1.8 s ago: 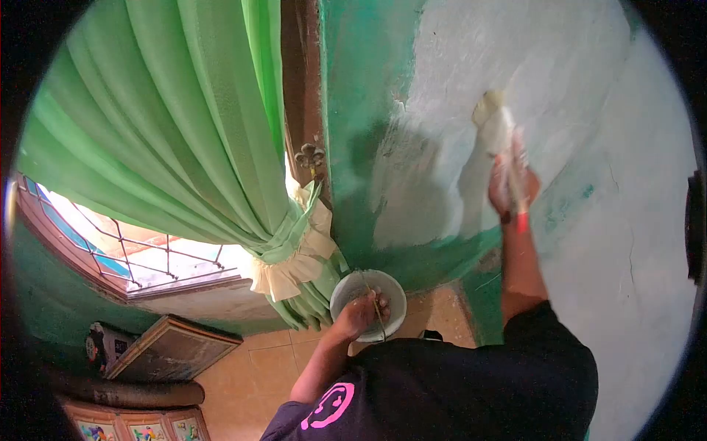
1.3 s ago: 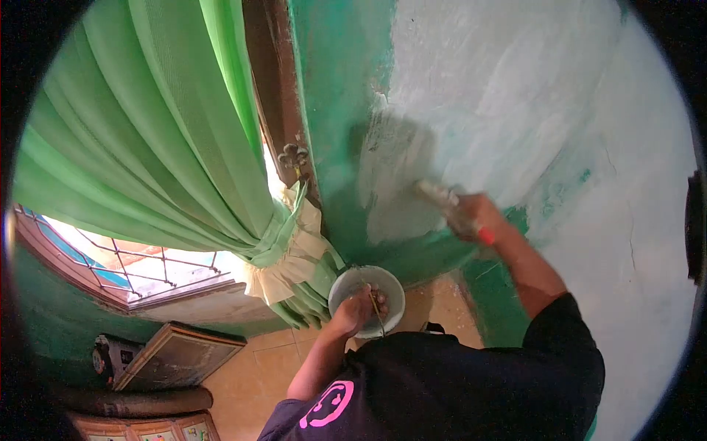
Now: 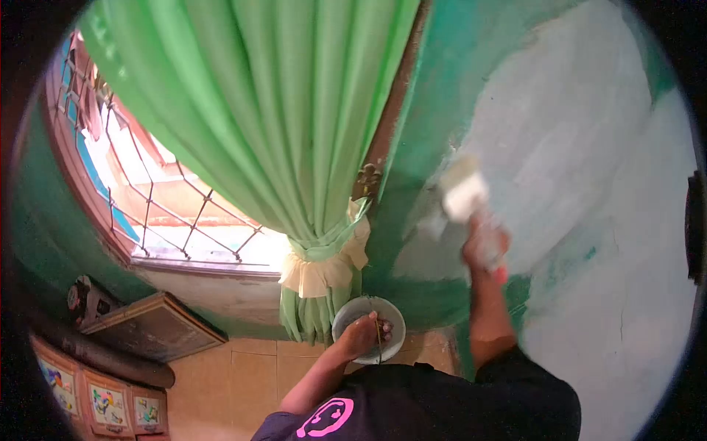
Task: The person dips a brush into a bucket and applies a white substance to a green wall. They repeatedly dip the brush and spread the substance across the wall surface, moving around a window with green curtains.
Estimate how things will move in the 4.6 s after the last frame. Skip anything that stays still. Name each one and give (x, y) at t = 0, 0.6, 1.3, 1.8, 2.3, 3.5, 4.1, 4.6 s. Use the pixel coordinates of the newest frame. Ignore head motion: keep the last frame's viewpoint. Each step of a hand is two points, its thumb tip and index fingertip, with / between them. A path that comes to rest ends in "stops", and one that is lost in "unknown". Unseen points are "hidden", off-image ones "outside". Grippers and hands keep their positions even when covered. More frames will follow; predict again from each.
white plastic bucket: (369, 330) (379, 332) (398, 313) (404, 314) (401, 313) (328, 331) (307, 334) (312, 342)
paintbrush with red-tipped handle: (476, 214) (560, 118) (492, 186) (414, 290) (449, 243) (397, 301) (395, 298) (470, 214)
left hand: (372, 315)/(382, 320) (384, 327)/(399, 320) (390, 315)/(398, 299) (389, 317)/(396, 305) (383, 311)/(393, 303) (311, 316)/(338, 319) (293, 313)/(315, 317) (303, 321)/(321, 326)
right hand: (470, 219)/(470, 215) (567, 120)/(557, 106) (482, 202)/(480, 188) (415, 299)/(411, 290) (440, 253)/(442, 243) (393, 300)/(398, 295) (391, 300)/(399, 289) (466, 214)/(470, 201)

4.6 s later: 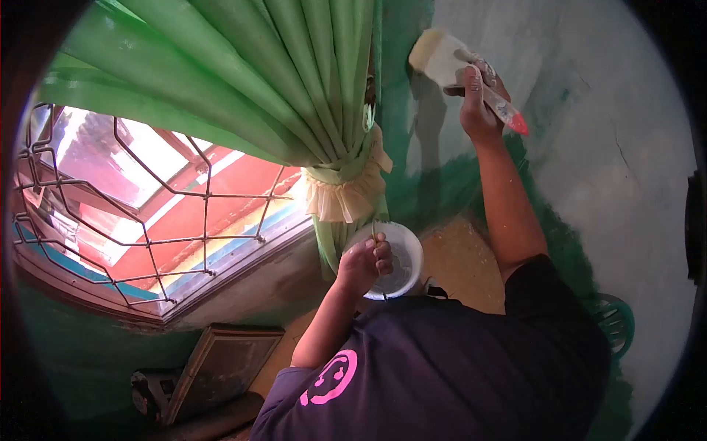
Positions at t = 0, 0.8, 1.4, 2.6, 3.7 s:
white plastic bucket: (384, 260) (364, 280) (388, 262) (458, 198) (486, 164)
paintbrush with red-tipped handle: (466, 77) (417, 236) hidden (450, 126) (540, 24)
left hand: (366, 245)/(384, 241) (370, 264)/(375, 265) (399, 257)/(402, 255) (442, 184)/(451, 179) (475, 159)/(475, 160)
right hand: (464, 78)/(460, 68) (411, 226)/(410, 231) (407, 274)/(407, 268) (461, 133)/(453, 122) (532, 30)/(534, 21)

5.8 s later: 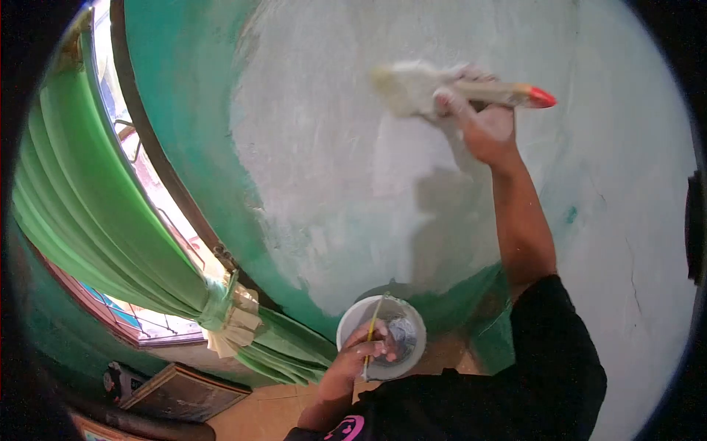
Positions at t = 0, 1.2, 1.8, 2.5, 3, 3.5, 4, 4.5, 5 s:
white plastic bucket: (381, 337) (402, 327) (383, 335) (344, 351) (351, 344) (405, 325) (459, 303) (480, 286) (491, 278)
paintbrush with red-tipped handle: (455, 92) (394, 205) (476, 100) (486, 108) (378, 220) (533, 165) (549, 167) (530, 216) (541, 177)
left hand: (381, 346)/(383, 338) (408, 318)/(404, 318) (390, 328)/(383, 333) (352, 354)/(346, 352) (364, 350)/(358, 348) (408, 333)/(402, 327) (456, 307)/(446, 306) (478, 288)/(473, 289) (488, 281)/(484, 280)
right hand: (426, 118)/(424, 108) (398, 219)/(388, 214) (454, 101)/(454, 76) (468, 119)/(469, 111) (367, 219)/(358, 213) (519, 160)/(525, 156) (545, 164)/(546, 161) (529, 209)/(536, 201) (534, 173)/(538, 164)

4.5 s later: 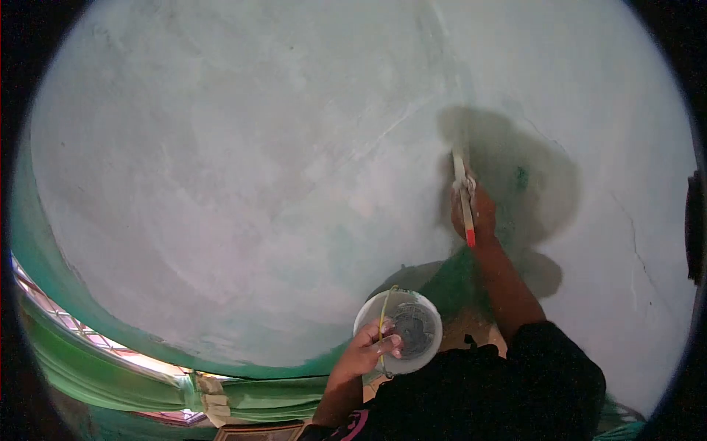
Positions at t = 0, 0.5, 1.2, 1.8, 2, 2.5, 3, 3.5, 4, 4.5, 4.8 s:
white plastic bucket: (399, 331) (421, 308) (443, 300) (449, 308) (453, 311) (454, 309) (453, 312) (454, 315) (452, 321) stops
paintbrush with red-tipped handle: (464, 195) (459, 134) (481, 218) (479, 241) (481, 212) (476, 230) (483, 204) (482, 249) (489, 205) (485, 247) (495, 204)
left hand: (395, 336)/(388, 338) (414, 315)/(412, 314) (434, 305)/(432, 297) (433, 309)/(432, 308) (440, 308)/(439, 307) (435, 307)/(436, 309) (437, 308)/(437, 309) (437, 311)/(438, 311) (432, 315)/(434, 315) stops
right hand: (460, 186)/(467, 170) (446, 133)/(447, 118) (473, 216)/(476, 207) (478, 244)/(480, 230) (481, 220)/(482, 205) (475, 239)/(474, 225) (479, 214)/(482, 198) (480, 256)/(479, 247) (489, 218)/(488, 203) (485, 252)/(483, 239) (493, 215)/(494, 195)

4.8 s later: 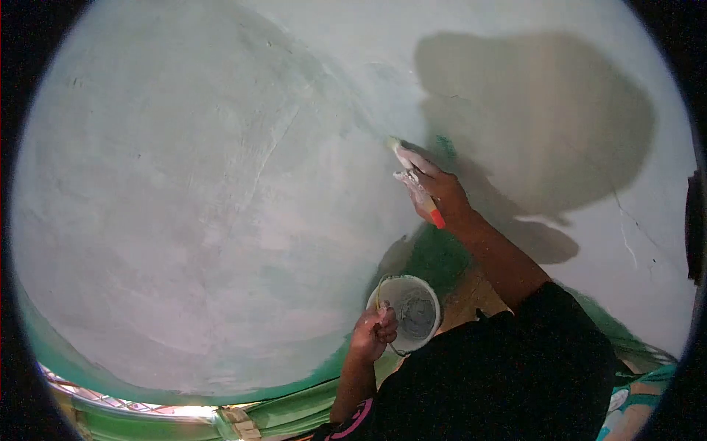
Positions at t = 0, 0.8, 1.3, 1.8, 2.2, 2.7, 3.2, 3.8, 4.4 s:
white plastic bucket: (404, 313) (399, 312) (389, 311) (387, 312) (397, 323) (376, 315) (386, 313) (388, 309) (384, 321)
paintbrush with red-tipped handle: (414, 181) (438, 213) (416, 302) (422, 310) (427, 316) (476, 203) (475, 202) (481, 224) (417, 330)
left hand: (381, 310)/(386, 308) (383, 309)/(383, 311) (387, 313)/(384, 312) (382, 325)/(389, 315) (396, 327)/(396, 321) (388, 309)/(386, 312) (385, 305)/(381, 312) (394, 307)/(395, 308) (388, 315)/(389, 317)
right hand: (417, 192)/(409, 173) (430, 212)/(426, 202) (416, 311)/(418, 301) (418, 325)/(424, 316) (420, 328)/(428, 321) (458, 222)/(465, 201) (480, 208)/(479, 192) (480, 232)/(481, 219) (406, 335)/(416, 328)

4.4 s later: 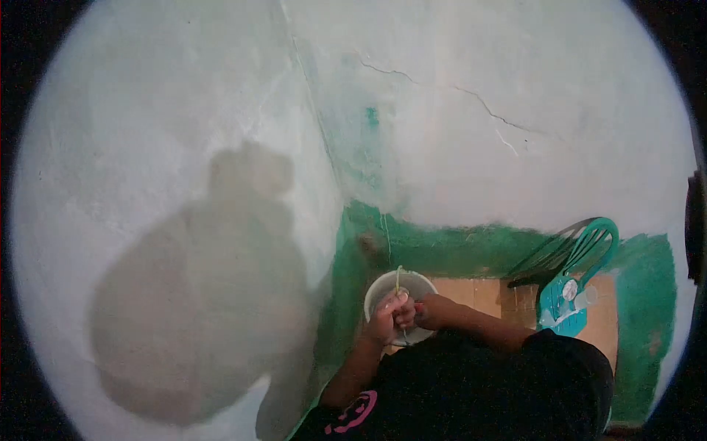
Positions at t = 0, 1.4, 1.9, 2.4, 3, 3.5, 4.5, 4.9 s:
white plastic bucket: (401, 305) (408, 252) (375, 256) (374, 267) (357, 293) (362, 287) (363, 284) (360, 277)
paintbrush with red-tipped handle: (420, 309) (438, 257) (418, 272) (409, 202) (396, 211) (410, 251) (390, 217) (394, 172)
left hand: (402, 294)/(402, 298) (391, 239)/(390, 254) (374, 239)/(372, 252) (365, 258)/(364, 268) (358, 281)/(359, 289) (360, 280)/(360, 288) (366, 276)/(365, 281) (362, 270)/(361, 278)
right hand: (415, 320)/(415, 312) (448, 246)/(438, 256) (435, 279)/(423, 277) (414, 217)/(410, 220) (398, 205)/(392, 209) (403, 274)/(405, 275) (393, 217)/(391, 221) (396, 186)/(391, 199)

